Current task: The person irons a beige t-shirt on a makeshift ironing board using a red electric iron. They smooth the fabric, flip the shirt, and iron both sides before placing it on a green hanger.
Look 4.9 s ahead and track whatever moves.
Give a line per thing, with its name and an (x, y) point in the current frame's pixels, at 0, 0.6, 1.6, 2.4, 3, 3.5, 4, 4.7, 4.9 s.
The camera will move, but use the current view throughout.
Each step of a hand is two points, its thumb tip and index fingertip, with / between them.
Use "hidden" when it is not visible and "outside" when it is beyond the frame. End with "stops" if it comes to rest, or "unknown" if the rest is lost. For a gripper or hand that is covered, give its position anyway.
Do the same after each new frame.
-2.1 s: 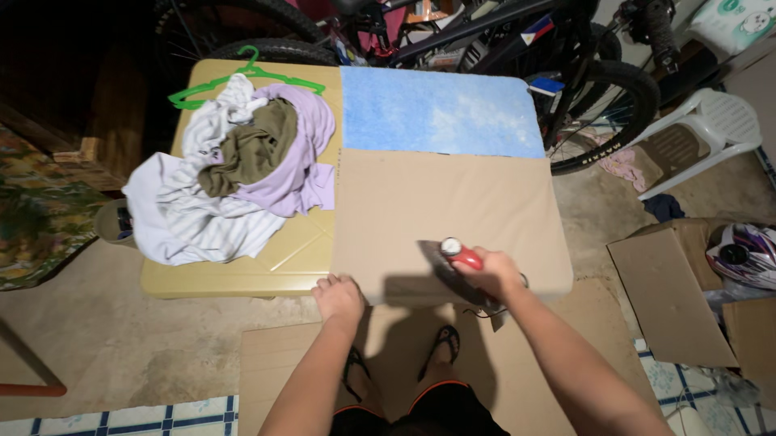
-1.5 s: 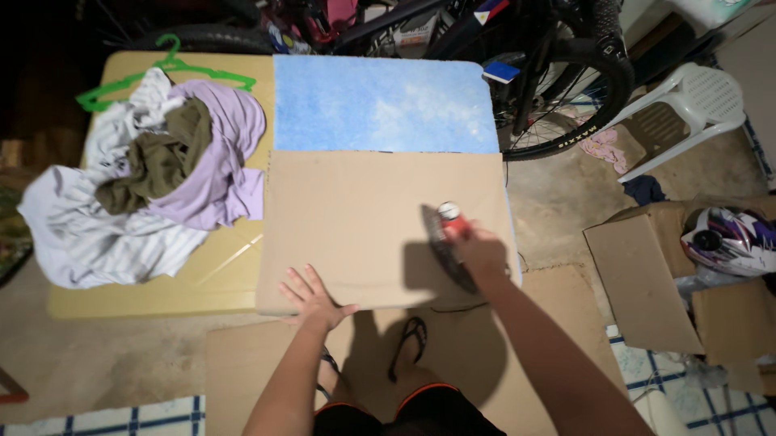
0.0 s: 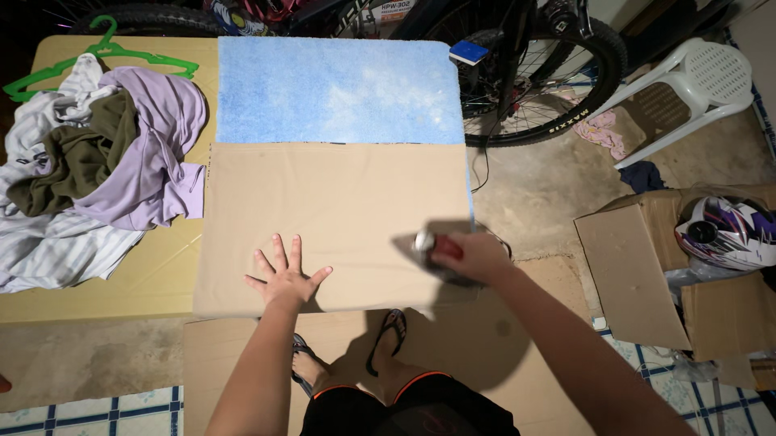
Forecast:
red electric iron: (439, 254) (383, 250) (299, 268) (287, 210) (308, 191) (363, 176) (377, 222) (395, 176) (401, 168)
beige t-shirt: (336, 226) (337, 219) (349, 222) (354, 228) (352, 237) (349, 243) (328, 223) stops
left hand: (331, 270)/(296, 238) (299, 292)/(243, 253) (228, 273)/(208, 260) (235, 210)/(228, 198) (238, 198)/(230, 164) (231, 209)/(231, 175) (322, 265)/(281, 206) (327, 265)/(274, 212) (327, 265)/(273, 212)
right hand: (438, 259)/(452, 243) (381, 258)/(398, 240) (298, 276)/(316, 257) (278, 210)/(303, 209) (306, 189)/(324, 181) (362, 172)/(377, 169) (379, 232)/(393, 216) (384, 167)/(404, 159) (389, 160)/(408, 156)

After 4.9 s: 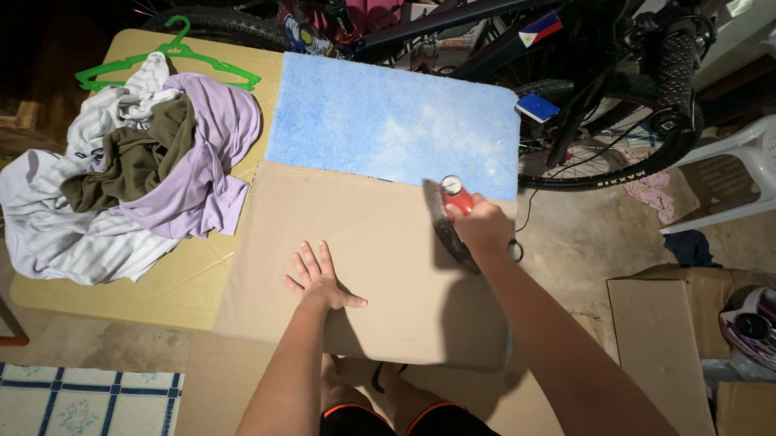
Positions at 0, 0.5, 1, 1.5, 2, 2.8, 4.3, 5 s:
red electric iron: (458, 218) (419, 238) (424, 202) (371, 223) (362, 177) (406, 209) (497, 308) (509, 345)
left hand: (366, 307)/(318, 242) (366, 306)/(317, 241) (367, 302)/(318, 241) (308, 214)/(298, 186) (306, 205)/(293, 178) (310, 235)/(288, 174) (363, 317)/(346, 280) (343, 319)/(325, 293)
right hand: (448, 208)/(467, 206) (414, 243)/(433, 228) (415, 190)/(438, 194) (381, 242)/(401, 230) (377, 188)/(403, 184) (420, 220)/(445, 219) (489, 282)/(503, 274) (504, 305)/(520, 295)

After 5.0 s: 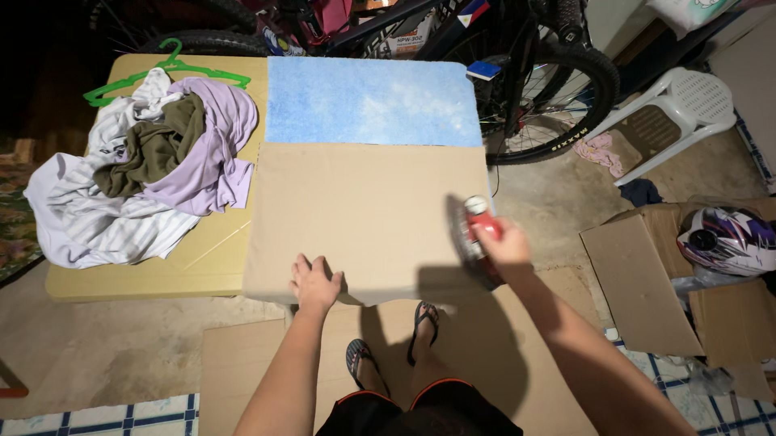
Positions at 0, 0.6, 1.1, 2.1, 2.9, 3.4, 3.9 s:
red electric iron: (480, 237) (318, 266) (312, 252) (484, 137) (425, 82) (448, 68) (448, 68)
beige t-shirt: (370, 222) (376, 215) (373, 215) (365, 223) (362, 247) (366, 217) (373, 198)
left hand: (340, 275)/(321, 256) (274, 304)/(251, 286) (285, 296)/(262, 278) (403, 202)/(369, 178) (348, 204)/(327, 195) (254, 300)/(234, 295) (275, 278)/(267, 265)
right hand: (477, 227)/(489, 221) (310, 267)/(320, 252) (307, 252)/(317, 238) (487, 138)/(491, 126) (427, 93)/(431, 56) (371, 182)/(362, 154) (285, 273)/(249, 260)

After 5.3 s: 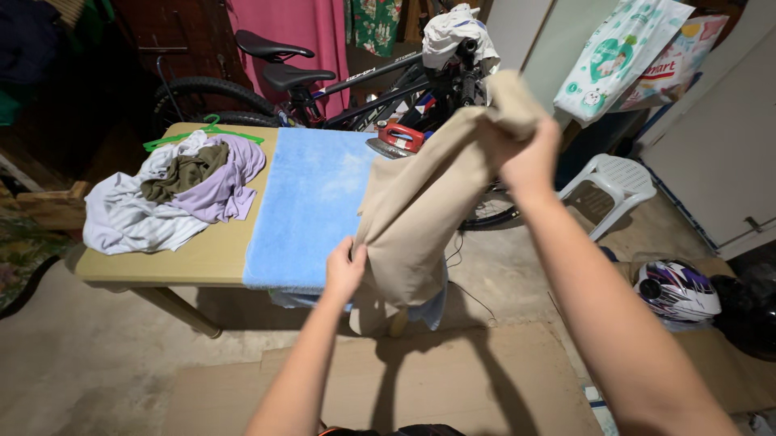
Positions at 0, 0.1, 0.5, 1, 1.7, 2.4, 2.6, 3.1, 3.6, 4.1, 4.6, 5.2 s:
beige t-shirt: (424, 206) (432, 214) (432, 247) (435, 257) (362, 250) (240, 312) (267, 305) (343, 292) (334, 295) (331, 278) (322, 277) (302, 298)
left hand: (364, 244)/(358, 244) (358, 225)/(352, 226) (434, 204)/(433, 187) (323, 213)/(313, 190) (232, 181)/(224, 201) (80, 222)/(81, 226) (126, 229)/(125, 232) (216, 245)/(191, 225) (202, 218)/(197, 207) (183, 192)/(175, 189) (192, 213)/(183, 198) (186, 246)/(167, 237)
right hand: (490, 119)/(502, 103) (523, 125)/(568, 102) (449, 215)/(442, 198) (477, 229)/(479, 215) (462, 207)/(479, 206) (388, 237)/(415, 225) (409, 231)/(431, 230) (454, 236)/(468, 242) (466, 232)/(475, 240) (456, 216)/(467, 217) (462, 214)/(473, 211) (449, 244)/(455, 241)

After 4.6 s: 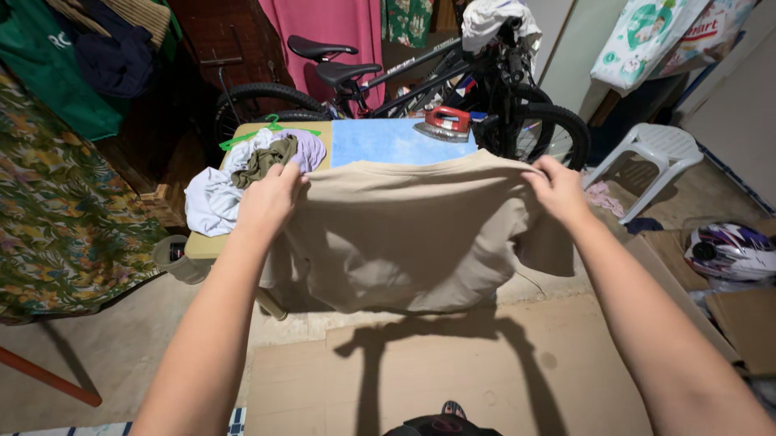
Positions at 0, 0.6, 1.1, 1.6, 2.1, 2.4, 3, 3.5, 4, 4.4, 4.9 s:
beige t-shirt: (406, 236) (386, 259) (382, 217) (386, 219) (389, 222) (393, 228) (389, 216) (391, 209) (385, 202) (388, 208) (391, 219)
left hand: (304, 182)/(295, 171) (293, 214)/(279, 207) (286, 145)/(279, 145) (318, 158)/(312, 161) (313, 171)/(301, 171) (308, 206)/(297, 201) (282, 186)/(273, 191) (280, 193)/(280, 197) (288, 194)/(268, 187) (276, 204)/(275, 190) (306, 236)/(297, 234)
right hand: (527, 177)/(536, 174) (513, 209)/(518, 205) (505, 150)/(512, 144) (456, 165)/(460, 163) (455, 185)/(461, 183) (464, 192)/(469, 197) (422, 195)/(427, 190) (338, 175)/(331, 168) (337, 178)/(337, 173) (336, 188)/(339, 182) (420, 228)/(430, 216)

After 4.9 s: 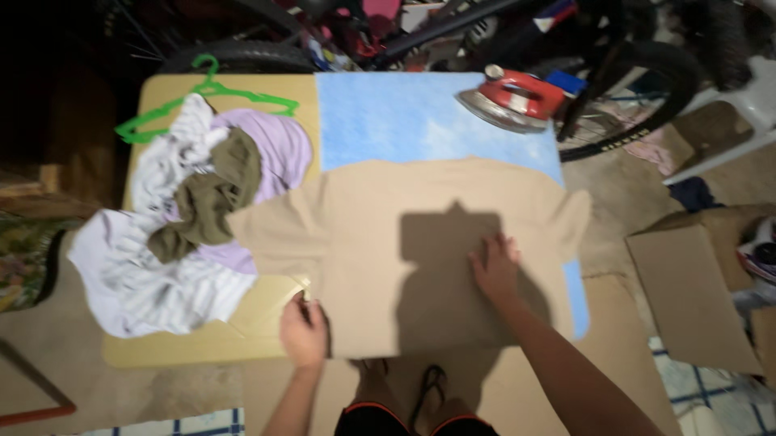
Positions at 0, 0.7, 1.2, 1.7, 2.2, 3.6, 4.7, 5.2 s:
beige t-shirt: (436, 257) (431, 259) (438, 261) (432, 264) (440, 256) (448, 262) (458, 245) (453, 248)
left hand: (315, 302)/(299, 293) (304, 324)/(293, 326) (309, 336)/(308, 338) (307, 339)/(291, 330) (390, 285)/(377, 274) (587, 263)/(586, 262) (637, 281)/(620, 269) (603, 314)/(599, 315)
right hand: (473, 256)/(488, 238) (548, 303)/(553, 300) (564, 314)/(559, 313) (566, 324)/(586, 312) (579, 277)/(587, 270) (560, 202)/(558, 191) (555, 179)/(558, 174) (565, 205)/(580, 176)

